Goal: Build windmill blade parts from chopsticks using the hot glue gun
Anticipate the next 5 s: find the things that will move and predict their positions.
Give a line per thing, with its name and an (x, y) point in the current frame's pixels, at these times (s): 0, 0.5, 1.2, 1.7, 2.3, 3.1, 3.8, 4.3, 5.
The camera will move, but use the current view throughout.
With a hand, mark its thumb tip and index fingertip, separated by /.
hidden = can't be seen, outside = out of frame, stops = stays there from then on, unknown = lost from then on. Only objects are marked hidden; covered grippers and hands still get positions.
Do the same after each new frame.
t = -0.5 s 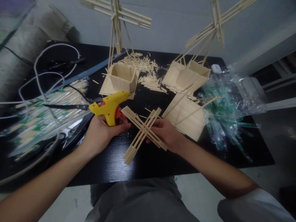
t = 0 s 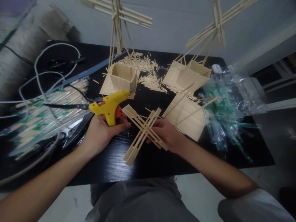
yellow hot glue gun: (110, 104) (110, 104) (111, 104) (111, 105) (110, 104) (110, 104) (111, 106) (100, 100) (86, 93)
cross-shaped chopstick windmill blade assembly: (145, 128) (145, 128) (146, 127) (147, 126) (147, 125) (147, 124) (147, 119) (142, 116) (132, 123)
left hand: (133, 125)/(123, 117) (132, 123)/(124, 119) (133, 123)/(125, 116) (133, 123)/(124, 114) (132, 124)/(123, 114) (131, 121)/(124, 114) (129, 117)/(126, 113) (125, 113)/(118, 108) (118, 110)/(109, 100)
right hand: (143, 129)/(140, 130) (144, 130)/(141, 129) (145, 128)/(141, 128) (146, 124)/(142, 126) (145, 124)/(143, 125) (147, 123)/(143, 121) (151, 118)/(151, 114) (151, 124)/(146, 116) (156, 137)/(133, 133)

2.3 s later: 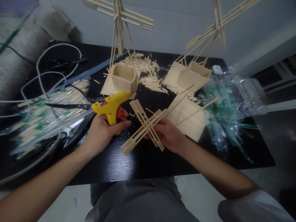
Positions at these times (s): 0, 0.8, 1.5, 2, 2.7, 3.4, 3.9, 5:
yellow hot glue gun: (111, 104) (111, 104) (112, 106) (101, 100) (88, 93) (89, 93) (93, 95) (104, 101)
cross-shaped chopstick windmill blade assembly: (148, 125) (147, 125) (148, 119) (143, 116) (133, 124) (139, 123) (152, 109) (150, 113)
left hand: (133, 124)/(124, 114) (132, 121)/(125, 114) (130, 117)/(126, 113) (126, 113)/(119, 108) (119, 110)/(110, 100) (116, 105)/(113, 100) (117, 101)/(112, 102) (125, 112)/(122, 109)
right hand: (146, 124)/(143, 125) (147, 123)/(144, 121) (151, 119)/(152, 114) (151, 124)/(146, 117) (157, 137)/(133, 133) (140, 135)/(136, 136) (148, 120)/(144, 118) (147, 121)/(143, 121)

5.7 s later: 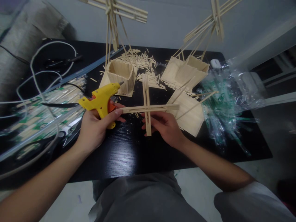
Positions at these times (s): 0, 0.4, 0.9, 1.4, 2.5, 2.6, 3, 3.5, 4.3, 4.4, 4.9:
yellow hot glue gun: (101, 99) (102, 99) (105, 99) (108, 101) (96, 99) (94, 101) (97, 103) (100, 104) (108, 108) (109, 109) (107, 114)
cross-shaped chopstick windmill blade assembly: (147, 109) (148, 108) (147, 106) (150, 108) (154, 109) (154, 108) (151, 110) (148, 111) (147, 108) (149, 109) (153, 108)
left hand: (123, 109)/(121, 107) (124, 109)/(121, 108) (126, 109)/(123, 108) (129, 114)/(125, 111) (109, 102)/(116, 104) (109, 105)/(114, 104) (116, 107)/(114, 107) (118, 109)/(118, 110) (133, 119)/(124, 115) (134, 121)/(124, 115) (127, 120)/(116, 113)
right hand: (145, 117)/(141, 117) (145, 117)/(142, 115) (148, 116)/(144, 114) (150, 113)/(147, 114) (150, 113)/(149, 115) (150, 113)/(149, 114) (147, 116)/(147, 116) (147, 119)/(142, 117) (151, 113)/(145, 114) (149, 112)/(145, 115) (151, 110)/(150, 117)

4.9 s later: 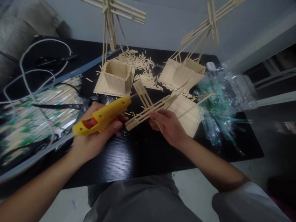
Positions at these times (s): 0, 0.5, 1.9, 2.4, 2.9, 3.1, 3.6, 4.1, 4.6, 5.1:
yellow hot glue gun: (104, 117) (103, 118) (115, 124) (116, 124) (116, 124) (118, 126) (119, 128) (118, 128) (120, 132) (114, 127)
left hand: (124, 122)/(113, 115) (116, 125)/(114, 121) (125, 132)/(118, 127) (126, 130)/(117, 128) (125, 131)/(117, 129) (126, 133)/(119, 130) (126, 133)/(119, 131) (126, 133)/(122, 127) (126, 135)/(124, 127) (123, 130)/(120, 127)
right hand: (149, 111)/(148, 118) (153, 111)/(149, 117) (149, 115)/(147, 119) (148, 117)/(149, 123) (148, 118)/(150, 122) (147, 119)/(146, 121) (147, 120)/(146, 120) (148, 118)/(147, 122) (142, 124)/(143, 120) (147, 119)/(144, 120)

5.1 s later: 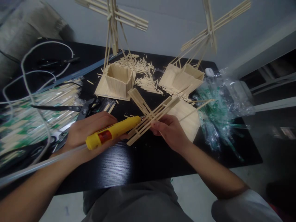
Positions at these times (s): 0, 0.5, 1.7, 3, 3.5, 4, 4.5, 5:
yellow hot glue gun: (114, 131) (118, 134) (107, 131) (106, 130) (102, 128) (106, 130) (106, 132) (110, 128)
left hand: (123, 134)/(120, 130) (124, 137)/(124, 133) (121, 134)/(114, 133) (119, 130)/(112, 137) (116, 128)/(111, 132) (119, 130)/(116, 132) (117, 133)/(113, 131) (118, 131)/(112, 132)
right hand: (147, 123)/(145, 124) (145, 126)/(144, 125) (148, 123)/(145, 126) (144, 126)/(141, 126) (145, 126)/(141, 125) (145, 127)/(141, 125) (144, 129)/(142, 121) (144, 132)/(144, 119)

